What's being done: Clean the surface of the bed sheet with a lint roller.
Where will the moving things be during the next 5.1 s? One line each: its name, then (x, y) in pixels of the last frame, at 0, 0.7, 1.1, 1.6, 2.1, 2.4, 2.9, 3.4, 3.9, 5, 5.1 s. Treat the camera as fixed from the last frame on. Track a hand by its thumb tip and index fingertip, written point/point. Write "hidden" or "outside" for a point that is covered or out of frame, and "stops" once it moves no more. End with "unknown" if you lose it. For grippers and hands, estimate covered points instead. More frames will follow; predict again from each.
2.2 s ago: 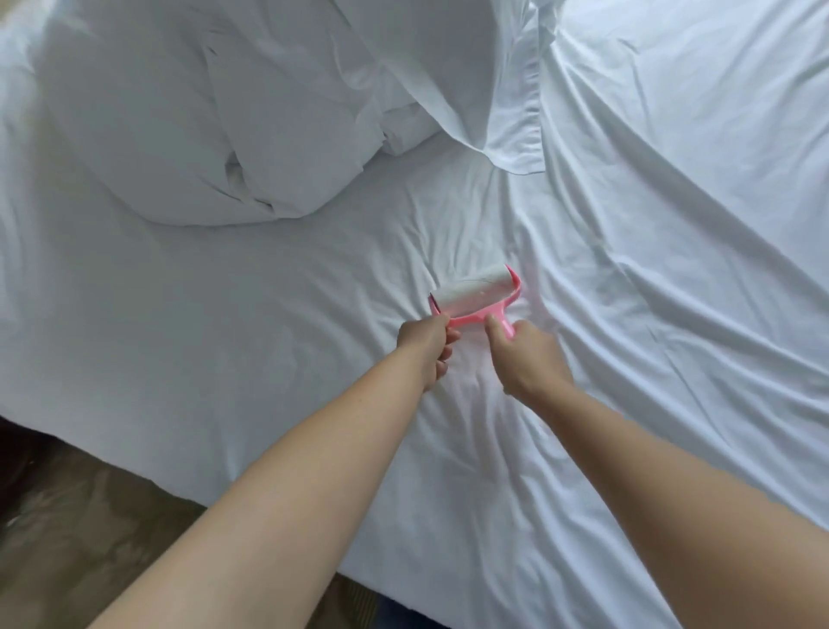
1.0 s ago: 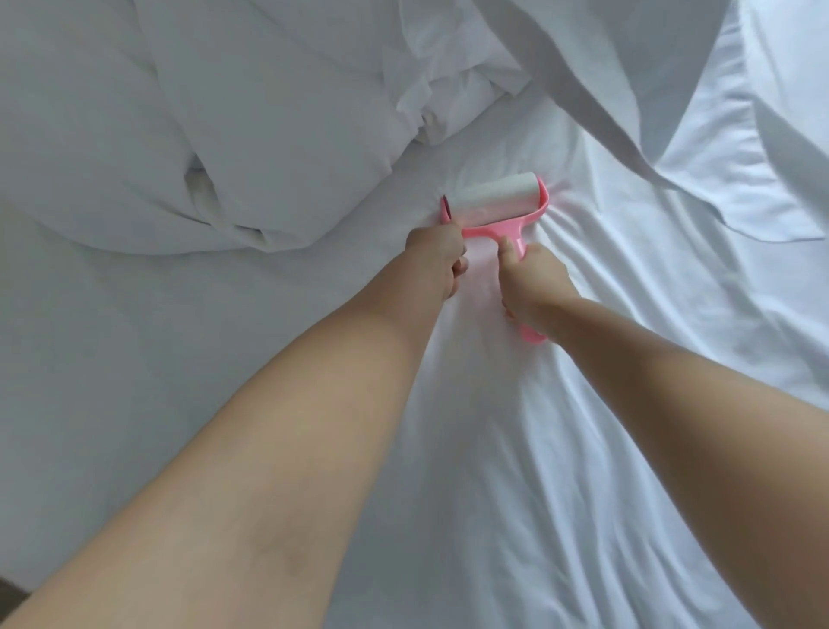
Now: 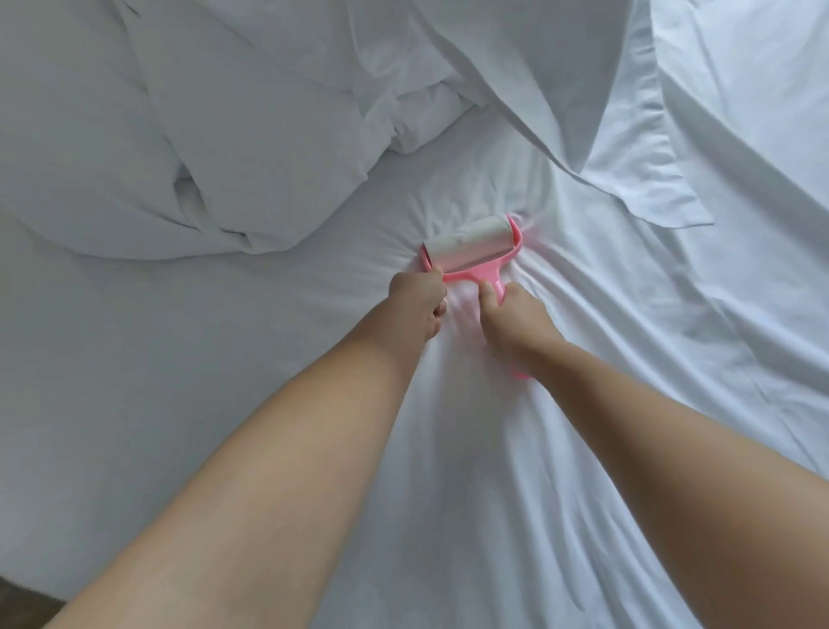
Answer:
pink lint roller: (474, 254) (493, 299) (566, 452) (715, 616) outside (740, 570) (699, 421) (678, 322) (700, 420) (633, 506) (614, 470)
left hand: (438, 273)/(443, 284) (457, 317)/(464, 333) (516, 465)/(532, 494) (641, 621)/outside (688, 626)/outside (671, 557)/(697, 618) (639, 412)/(659, 452) (629, 316)/(636, 351) (644, 415)/(654, 451) (576, 513)/(599, 560) (560, 478)/(580, 524)
right hand: (486, 278)/(493, 298) (503, 325)/(512, 341) (585, 494)/(585, 506) outside outside outside/(726, 602) (716, 467)/(688, 480) (687, 357)/(662, 375) (724, 466)/(691, 476) (668, 562)/(651, 569) (648, 521)/(633, 529)

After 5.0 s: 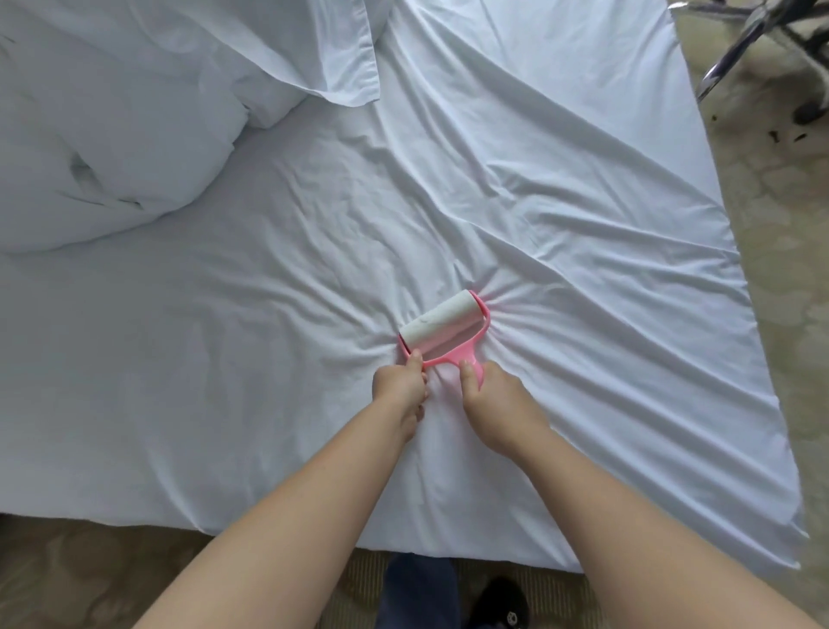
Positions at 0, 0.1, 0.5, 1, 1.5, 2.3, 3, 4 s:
pink lint roller: (447, 332) (435, 314) (389, 248) (360, 210) (396, 264) (373, 305) (315, 230) (413, 347)
left hand: (416, 352)/(426, 372) (405, 332)/(414, 354) (362, 268)/(370, 285) (337, 232)/(343, 249) (372, 291)/(378, 299) (341, 316)/(354, 345) (290, 249)/(301, 272) (386, 371)/(399, 388)
right hand: (465, 356)/(473, 378) (452, 336)/(462, 357) (403, 264)/(419, 289) (371, 223)/(390, 245) (410, 279)/(421, 304) (385, 314)/(400, 352) (319, 242)/(337, 273) (432, 368)/(447, 388)

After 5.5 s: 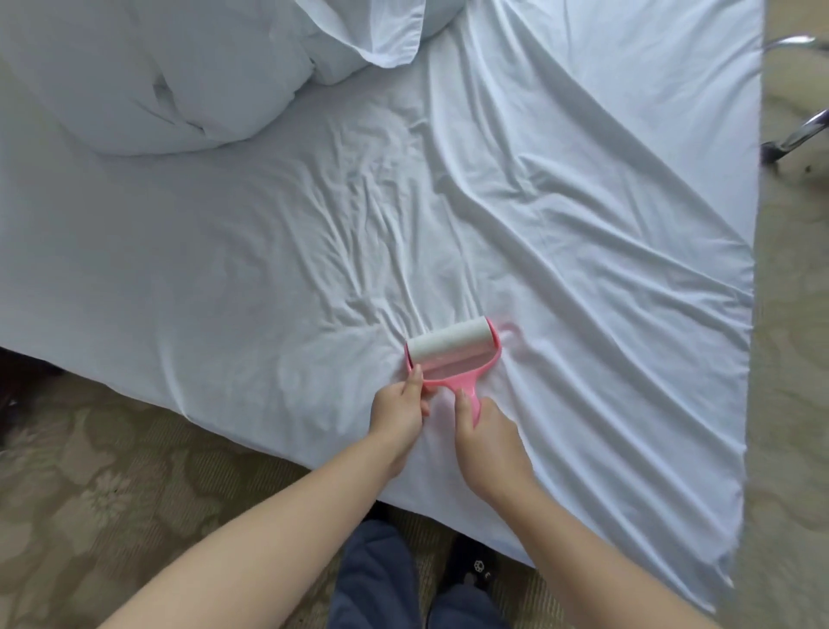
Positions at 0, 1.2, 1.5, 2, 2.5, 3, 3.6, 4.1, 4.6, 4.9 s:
pink lint roller: (455, 355) (427, 266) (401, 308) (377, 248) (356, 195) (373, 242) (431, 379) (463, 440) (460, 419) (444, 364)
left hand: (415, 363)/(435, 398) (364, 304)/(362, 303) (341, 323)/(347, 293) (353, 280)/(333, 236) (345, 231)/(313, 188) (349, 270)/(329, 231) (396, 410)/(383, 360) (403, 466)/(410, 419) (404, 446)/(408, 418) (391, 403)/(398, 372)
right hand: (461, 386)/(461, 414) (445, 278)/(446, 319) (416, 335)/(433, 369) (378, 264)/(398, 295) (357, 208)/(379, 235) (374, 256)/(394, 283) (438, 403)/(456, 426) (472, 481)/(488, 520) (466, 449)/(475, 484) (450, 385)/(460, 416)

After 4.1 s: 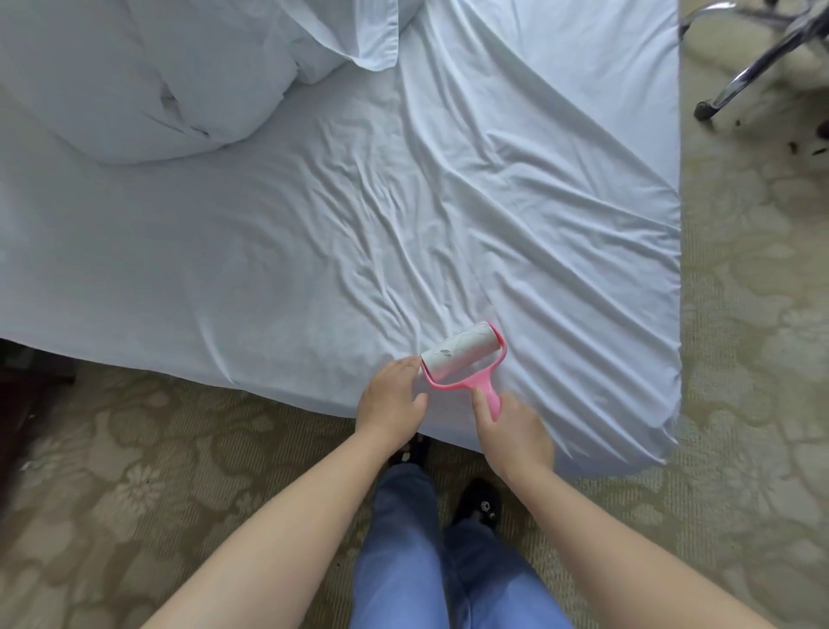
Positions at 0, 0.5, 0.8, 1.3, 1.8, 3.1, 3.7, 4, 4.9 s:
pink lint roller: (466, 361) (462, 349) (444, 309) (446, 320) (438, 301) (453, 291) (420, 292) (399, 278) (390, 280)
left hand: (422, 388)/(422, 353) (420, 375)/(420, 355) (405, 345)/(406, 323) (422, 370)/(391, 300) (423, 374)/(387, 304) (406, 322)/(370, 266) (401, 319)/(354, 256) (382, 330)/(340, 257) (379, 330)/(331, 262)
right hand: (477, 386)/(492, 415) (469, 368)/(479, 397) (451, 322)/(461, 350) (452, 339)/(462, 368) (446, 316)/(453, 353) (481, 306)/(490, 342) (450, 309)/(464, 334) (421, 292)/(438, 314) (402, 298)/(420, 321)

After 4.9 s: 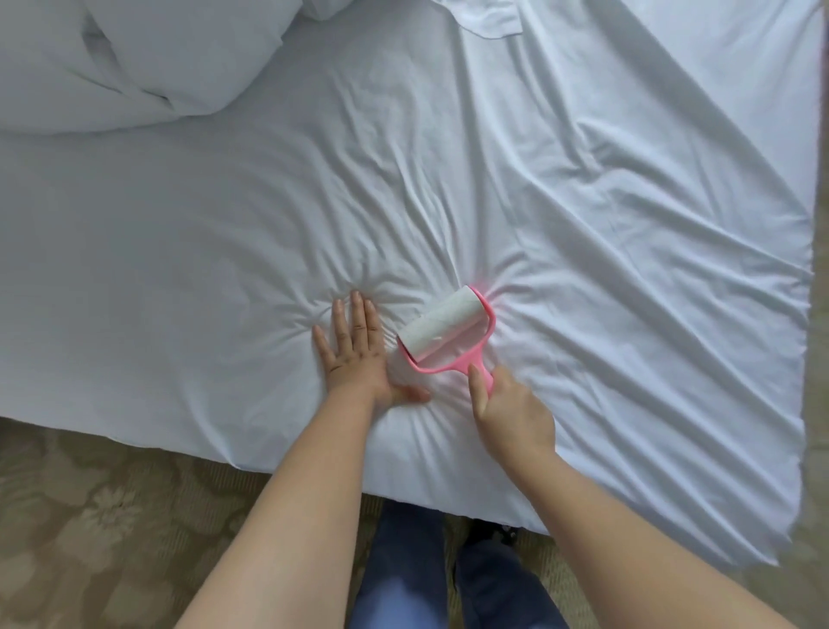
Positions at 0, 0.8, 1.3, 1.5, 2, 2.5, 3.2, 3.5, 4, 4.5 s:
pink lint roller: (449, 335) (440, 317) (444, 325) (469, 359) (438, 317) (492, 343) (524, 339) (499, 271) (503, 304) (505, 317)
left hand: (433, 396)/(361, 299) (431, 393)/(365, 296) (432, 392)/(364, 295) (437, 394)/(365, 297) (431, 392)/(364, 298) (430, 390)/(365, 297) (454, 373)/(410, 275) (447, 352)/(396, 251) (447, 356)/(415, 242) (450, 356)/(417, 241)
right hand: (472, 366)/(491, 391) (465, 346)/(483, 367) (467, 351)/(483, 375) (493, 393)/(509, 416) (463, 345)/(481, 371) (524, 393)/(537, 411) (544, 371)/(544, 404) (515, 296)/(519, 325) (516, 333)/(521, 358) (514, 349)/(518, 379)

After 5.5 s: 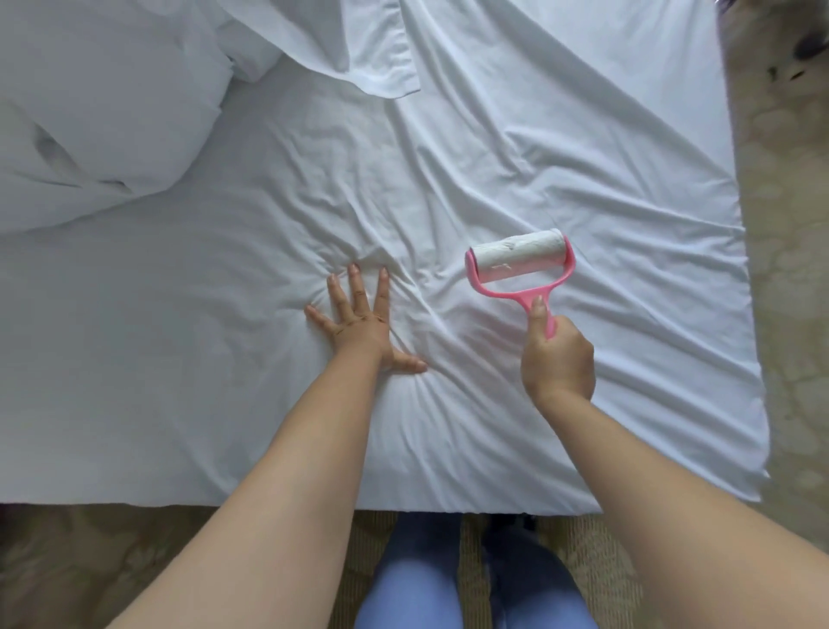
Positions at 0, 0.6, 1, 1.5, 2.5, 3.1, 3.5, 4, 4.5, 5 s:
pink lint roller: (522, 270) (565, 347) (572, 375) (576, 384) (570, 389) (549, 377) (546, 386) (556, 377) (569, 361) (562, 361)
left hand: (429, 368)/(379, 267) (440, 345)/(435, 326) (490, 348)/(484, 368) (471, 332)/(472, 338) (491, 338)/(486, 355) (513, 335)/(515, 337) (503, 311)/(538, 349) (552, 347)/(535, 341) (564, 322)/(557, 349) (532, 288)/(542, 343)
right hand: (542, 296)/(536, 342) (594, 380)/(583, 429) (603, 410)/(602, 465) (604, 421)/(608, 476) (599, 426)/(613, 476) (595, 420)/(615, 475) (585, 425)/(594, 476) (584, 414)/(594, 465) (606, 398)/(625, 459) (606, 396)/(629, 459)

